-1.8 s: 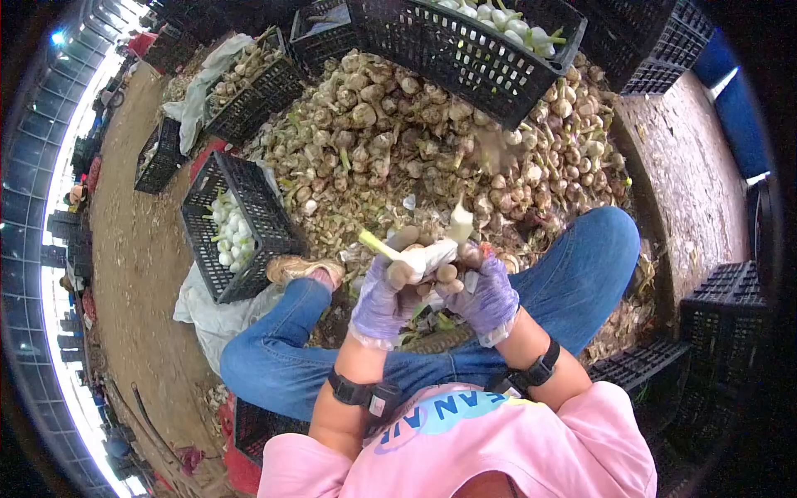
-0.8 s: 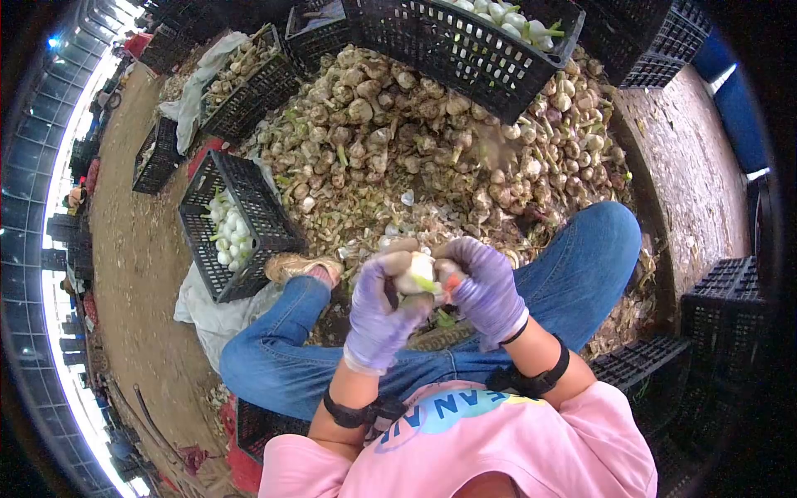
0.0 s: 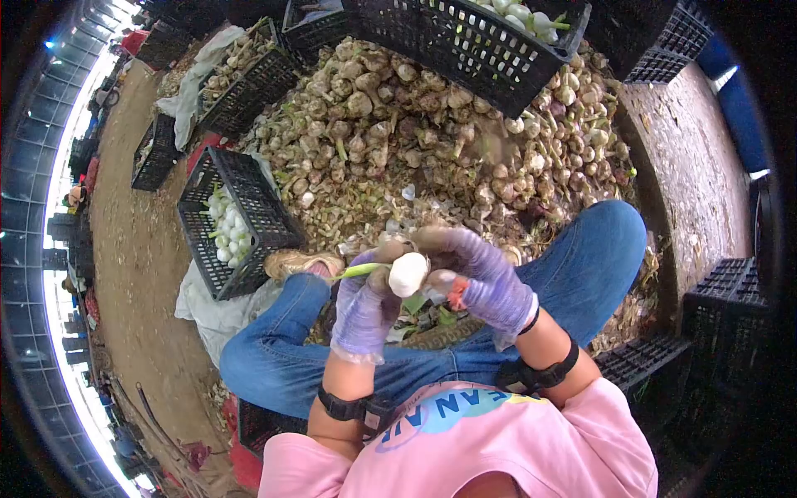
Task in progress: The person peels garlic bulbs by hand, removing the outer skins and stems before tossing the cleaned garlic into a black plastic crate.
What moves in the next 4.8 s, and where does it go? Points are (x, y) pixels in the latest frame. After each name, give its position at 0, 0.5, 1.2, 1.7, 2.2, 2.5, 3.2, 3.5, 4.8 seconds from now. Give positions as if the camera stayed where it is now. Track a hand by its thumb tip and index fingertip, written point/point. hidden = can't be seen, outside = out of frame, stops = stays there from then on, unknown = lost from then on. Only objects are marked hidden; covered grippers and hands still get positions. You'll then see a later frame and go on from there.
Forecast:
small white garlic bulb with thin green stem: (407, 274) (405, 263) (427, 187) hidden hidden hidden hidden hidden hidden
large garlic bulb with green stem: hidden hidden hidden (386, 121) (422, 154) (418, 237) (400, 288) (409, 290) (417, 274)
left hand: (383, 275)/(396, 247) (383, 234)/(395, 231) (431, 168)/(429, 170) (393, 118)/(381, 107) (420, 145)/(413, 141) (449, 270)/(410, 215) (405, 323)/(401, 267) (434, 327)/(399, 265) (390, 262)/(414, 251)
right hand: (441, 271)/(431, 239) (435, 275)/(429, 252) (484, 192)/(464, 197) (464, 193)/(458, 190) (455, 213)/(457, 187) (456, 238)/(444, 212) (434, 288)/(428, 268) (442, 280)/(429, 261) (447, 284)/(434, 269)

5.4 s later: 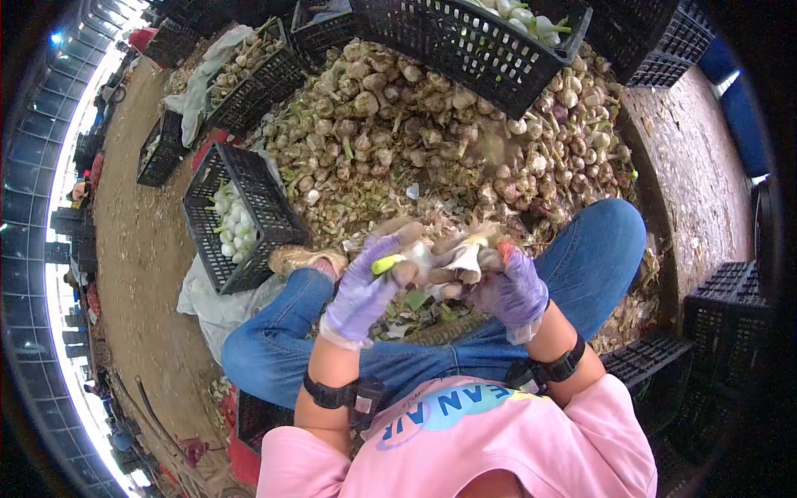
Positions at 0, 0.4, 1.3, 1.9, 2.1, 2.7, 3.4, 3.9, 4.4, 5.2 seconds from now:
large garlic bulb with green stem: (413, 263) (406, 265) (408, 267) (423, 280) (407, 285) (413, 264) (415, 271) (411, 272) (408, 274) (410, 279)
left hand: (413, 271)/(410, 233) (391, 270)/(381, 238) (438, 294)/(398, 231) (441, 302)/(413, 241) (408, 293)/(412, 249) (382, 262)/(416, 234) (441, 301)/(417, 247) (441, 302)/(415, 247) (440, 302)/(397, 251) (435, 300)/(401, 258)
right hand: (517, 240)/(448, 242) (528, 211)/(492, 192) (444, 272)/(441, 246) (448, 274)/(438, 261) (450, 290)/(433, 278) (495, 253)/(444, 250) (438, 285)/(438, 259) (441, 278)/(438, 268) (443, 276)/(438, 265) (439, 281)/(435, 272)

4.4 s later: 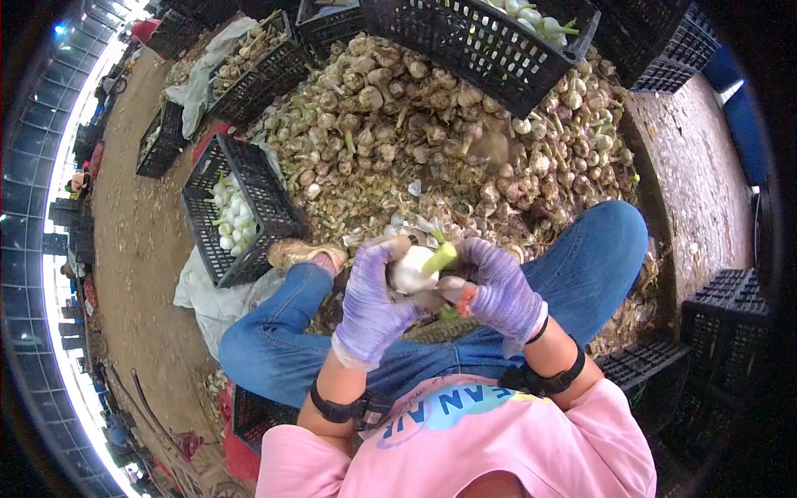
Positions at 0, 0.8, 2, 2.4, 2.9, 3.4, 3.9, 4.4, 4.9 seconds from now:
large garlic bulb with green stem: (413, 270) (415, 275) (392, 273) (265, 201) hidden hidden hidden hidden hidden
pink-tinged garlic bulb: hidden hidden hidden hidden (387, 148) (421, 177) (413, 268) (405, 279) (404, 268)
left hand: (445, 299)/(403, 247) (440, 298)/(407, 254) (399, 261)/(390, 240) (249, 206)/(244, 198) (396, 162)/(387, 147) (425, 182)/(421, 166) (413, 293)/(414, 247) (408, 310)/(405, 251) (391, 270)/(409, 246)
right hand: (449, 273)/(443, 262) (445, 277)/(440, 269) (454, 268)/(444, 216) (416, 278)/(414, 272) (452, 215)/(439, 225) (462, 198)/(457, 190) (434, 264)/(429, 252) (430, 279)/(417, 265) (432, 273)/(432, 255)

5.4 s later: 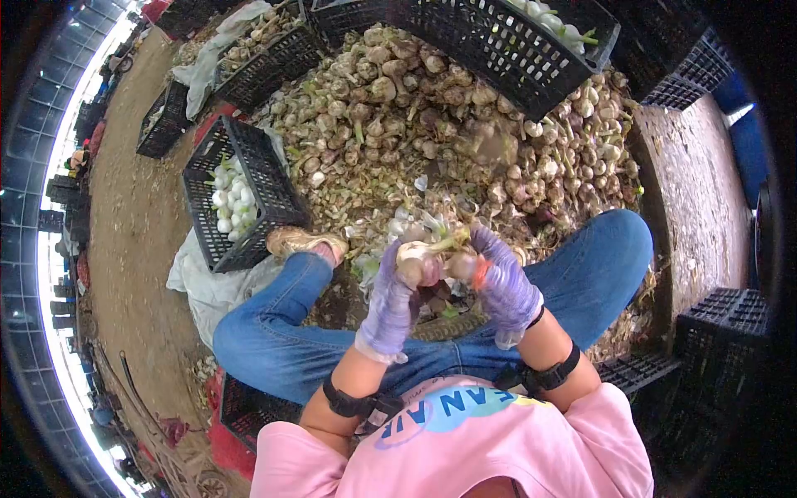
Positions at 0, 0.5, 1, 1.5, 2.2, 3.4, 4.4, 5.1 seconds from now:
pink-tinged garlic bulb: (420, 263) (424, 268) (426, 262) (427, 253) (431, 271) (397, 238) (415, 217) hidden
left hand: (409, 267)/(422, 237) (407, 255)/(433, 245) (434, 271)/(427, 232) (415, 257)/(413, 231) (426, 282)/(426, 256) (371, 237)/(390, 224) (389, 219)/(407, 218) (422, 126)/(419, 110)
right hand: (464, 260)/(447, 232) (456, 266)/(449, 250) (475, 256)/(460, 237) (470, 246)/(465, 238) (459, 269)/(451, 251) (455, 265)/(458, 219) (478, 224)/(475, 217) (466, 218)/(460, 211)

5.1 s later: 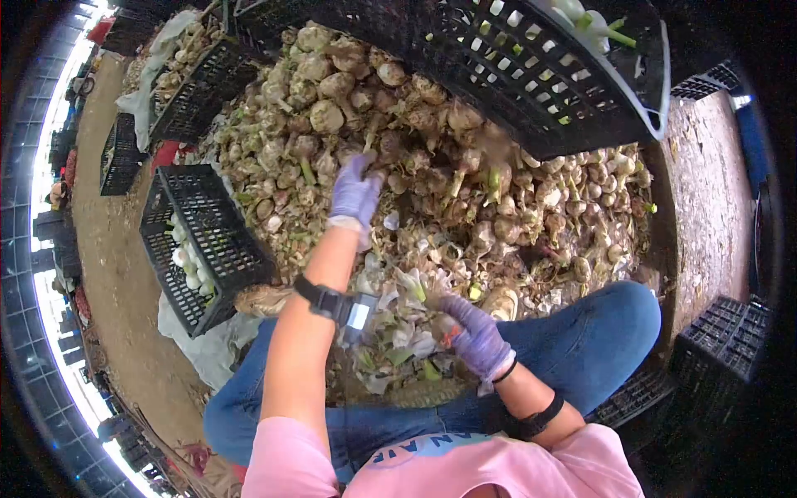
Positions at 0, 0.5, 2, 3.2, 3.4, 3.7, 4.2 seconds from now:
large garlic bulb with long green stem: (370, 168) (392, 201) (370, 438) (360, 450) (348, 408) (371, 391) hidden
left hand: (379, 174)/(374, 148) (399, 201)/(396, 182) (327, 394)/(391, 393) (343, 468)/(330, 448) (330, 438)/(315, 399) (345, 414)/(354, 374) (267, 235)/(244, 219)
right hand: (439, 325)/(433, 306) (456, 314)/(450, 289) (408, 478)/(403, 450) (548, 421)/(572, 369) outside/(564, 424) (408, 393)/(418, 363) (409, 362)/(394, 330)

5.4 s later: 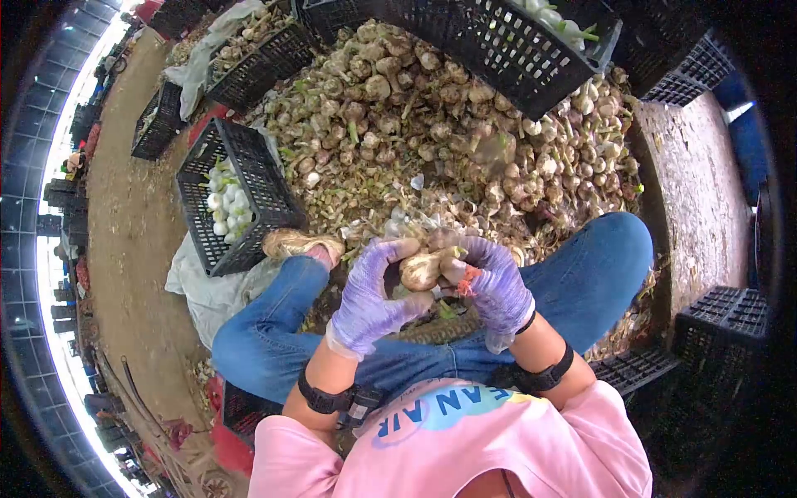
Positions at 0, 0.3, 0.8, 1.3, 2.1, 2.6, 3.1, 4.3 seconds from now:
garlic bulb with short stem: (421, 270) (422, 284) (421, 284) (418, 272) (417, 268) (400, 276) (411, 286) (383, 255)
left hand: (433, 305)/(412, 250) (429, 322)/(412, 258) (437, 323)/(409, 254) (427, 284)/(404, 238) (397, 267)/(405, 252) (366, 284)/(380, 250) (401, 280)/(403, 262) (363, 244)/(378, 226)
right hand: (449, 259)/(439, 258) (448, 274)/(438, 260) (443, 282)/(430, 266) (450, 281)/(445, 256) (481, 271)/(447, 257) (454, 287)/(444, 260) (442, 288)/(434, 273) (427, 331)/(421, 324)

